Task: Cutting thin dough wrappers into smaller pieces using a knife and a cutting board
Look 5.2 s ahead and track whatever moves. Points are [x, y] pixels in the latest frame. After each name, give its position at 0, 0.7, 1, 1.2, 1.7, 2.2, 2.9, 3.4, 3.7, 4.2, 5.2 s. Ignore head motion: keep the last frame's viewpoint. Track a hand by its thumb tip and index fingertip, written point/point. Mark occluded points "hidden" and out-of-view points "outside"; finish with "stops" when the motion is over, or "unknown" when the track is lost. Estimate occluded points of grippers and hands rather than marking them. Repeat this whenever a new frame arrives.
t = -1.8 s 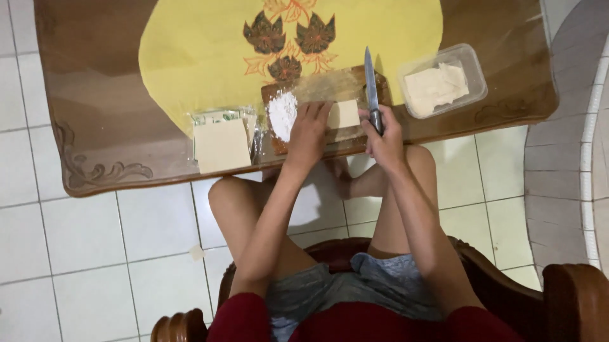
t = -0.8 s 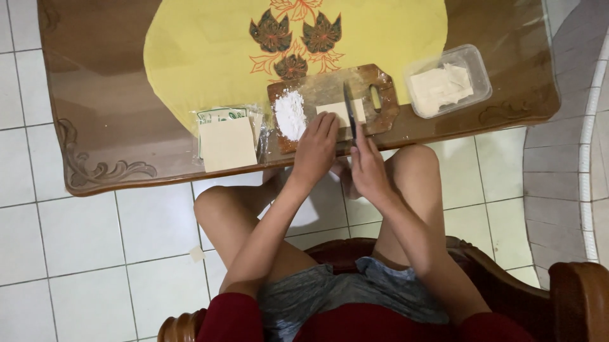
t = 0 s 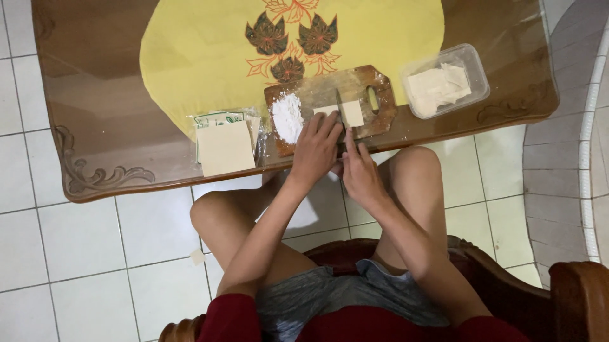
black-handled knife: [344, 121] [343, 124] [344, 124] [345, 122] [343, 125] [343, 126] [344, 124] [344, 130] [361, 132] [367, 124] [359, 127]
left hand: [334, 140]/[338, 129] [334, 141]/[338, 130] [335, 143]/[339, 130] [335, 141]/[339, 131] [334, 137]/[338, 130] [332, 138]/[339, 130] [332, 139]/[338, 126] [331, 139]/[338, 126] [330, 135]/[334, 122] [330, 135]/[330, 103] [339, 132]/[334, 99]
right hand: [346, 156]/[348, 130] [345, 158]/[347, 132] [346, 159]/[346, 132] [345, 159]/[347, 129] [346, 169]/[346, 135] [345, 170]/[345, 136] [345, 168]/[347, 132] [348, 175]/[348, 140] [362, 166]/[362, 131] [364, 157]/[369, 131] [358, 157]/[361, 131]

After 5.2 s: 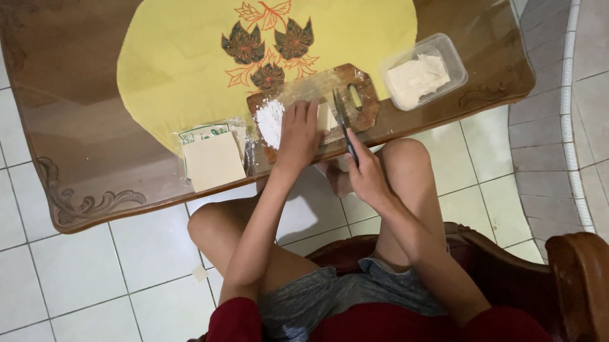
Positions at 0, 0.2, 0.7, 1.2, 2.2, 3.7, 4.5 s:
black-handled knife: [344, 125] [346, 123] [344, 120] [340, 124] [339, 126] [468, 78] [451, 69]
small cut dough wrapper pieces: [325, 117] [324, 119] [329, 127] [328, 121] [319, 123] hidden [425, 82]
clear plastic container lid: [423, 71] [423, 71] [423, 71] [423, 71] [423, 71] [459, 67] [463, 62]
left hand: [326, 133]/[317, 100] [328, 136]/[316, 97] [329, 137]/[330, 103] [322, 128]/[328, 117] [324, 120]/[326, 109] [428, 74]/[432, 48] [371, 79]/[385, 73]
right hand: [348, 155]/[347, 130] [349, 152]/[350, 126] [349, 151]/[346, 128] [347, 150]/[343, 131] [343, 152]/[343, 127] [425, 109]/[445, 99] [427, 105]/[444, 89]

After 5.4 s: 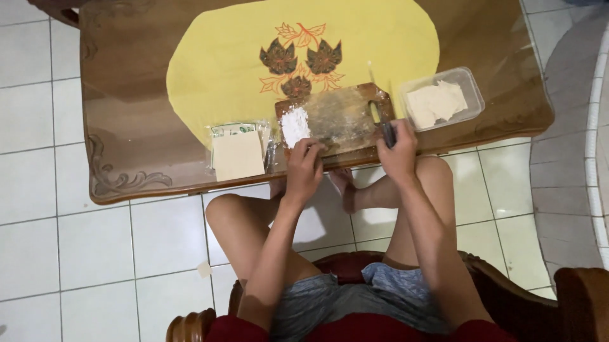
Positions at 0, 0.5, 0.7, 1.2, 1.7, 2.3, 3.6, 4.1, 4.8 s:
black-handled knife: [381, 110] [365, 113] stops
square dough wrapper sheet: [238, 156] [247, 143] [249, 145] [250, 139] [248, 136] stops
stack of square dough wrappers: [238, 156] [248, 143] [251, 145] [252, 139] [249, 136] [243, 135] [243, 136] [244, 137] [251, 137]
left hand: [315, 154]/[324, 151] [268, 145]/[245, 132] [276, 150]/[236, 131] [275, 146]/[234, 124] [267, 143]/[262, 146] [252, 137]/[253, 138] [266, 137]/[266, 136] [254, 139]/[261, 136] [240, 137]/[252, 137]
right hand: [384, 139]/[388, 129] [369, 135]/[374, 136] stops

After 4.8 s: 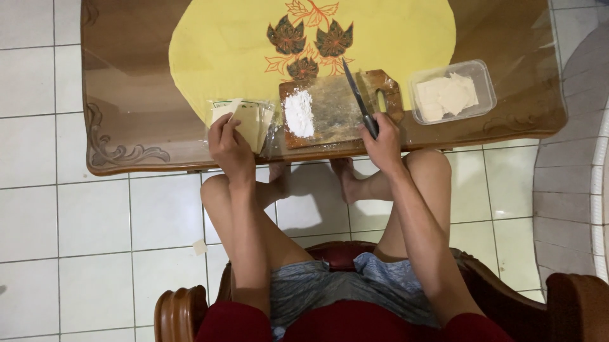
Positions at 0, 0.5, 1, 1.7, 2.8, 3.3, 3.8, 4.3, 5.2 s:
square dough wrapper sheet: [233, 123] [231, 129] [215, 114] [220, 114] [219, 115] [209, 115] [208, 117] stops
stack of square dough wrappers: [241, 127] [243, 133] [248, 125] [250, 124] [248, 123] [248, 121] [247, 121] [249, 121] [253, 121]
left hand: [228, 127]/[240, 126] [215, 126]/[214, 125] [214, 121]/[199, 113] [218, 122]/[214, 124] [227, 132]/[197, 110] [213, 125]/[177, 114] [205, 130]/[195, 119] [226, 128]/[211, 124] [224, 130]/[197, 131]

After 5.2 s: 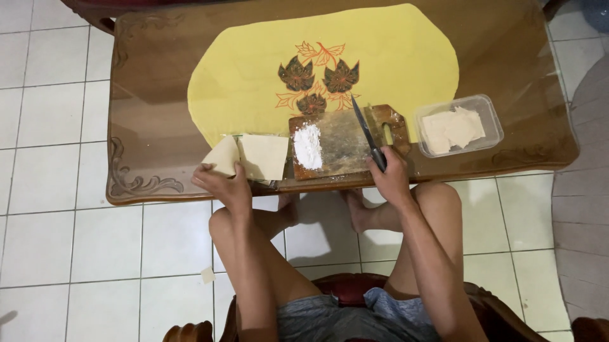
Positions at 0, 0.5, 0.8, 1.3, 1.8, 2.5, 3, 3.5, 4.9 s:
black-handled knife: [367, 134] [367, 135] [366, 135] [379, 126] [396, 110] [380, 119] [350, 138] [316, 163] [326, 162]
square dough wrapper sheet: [222, 157] [212, 161] [236, 153] [334, 147] [339, 145] [332, 151] [313, 150] [305, 148] [312, 151]
left hand: [235, 164]/[211, 166] [227, 160]/[186, 156] [248, 160]/[214, 149] [342, 171]/[321, 124] [302, 157]/[331, 133] [318, 160]/[335, 146] [308, 146]/[315, 120] [306, 151]/[312, 125] [315, 152]/[323, 129]
right hand: [369, 157]/[374, 161] [369, 158]/[375, 160] [367, 158]/[372, 161] [360, 154]/[371, 151] [365, 147]/[383, 143] [354, 158]/[371, 149] [356, 155]/[358, 163] [329, 176]/[333, 183] [332, 165]/[338, 176]

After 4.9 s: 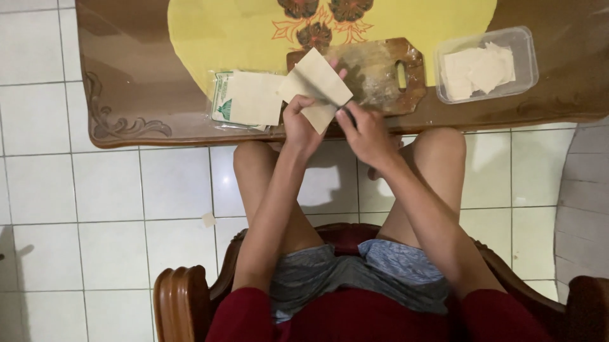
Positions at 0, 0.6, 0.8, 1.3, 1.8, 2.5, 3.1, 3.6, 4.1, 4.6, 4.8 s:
black-handled knife: [330, 104] [331, 101] [343, 91] [331, 103] [340, 89] [340, 87] [320, 100] [337, 88] [340, 89] [330, 95] [340, 84]
right hand: [337, 108]/[343, 121] [340, 114]/[345, 128] [344, 104]/[345, 110] [338, 114]/[336, 124] [349, 103]/[351, 112] [348, 98]/[347, 110] [332, 111]/[336, 117] [341, 96]/[346, 108] [344, 93]/[347, 107] [332, 105]/[341, 116] [338, 94]/[346, 105]

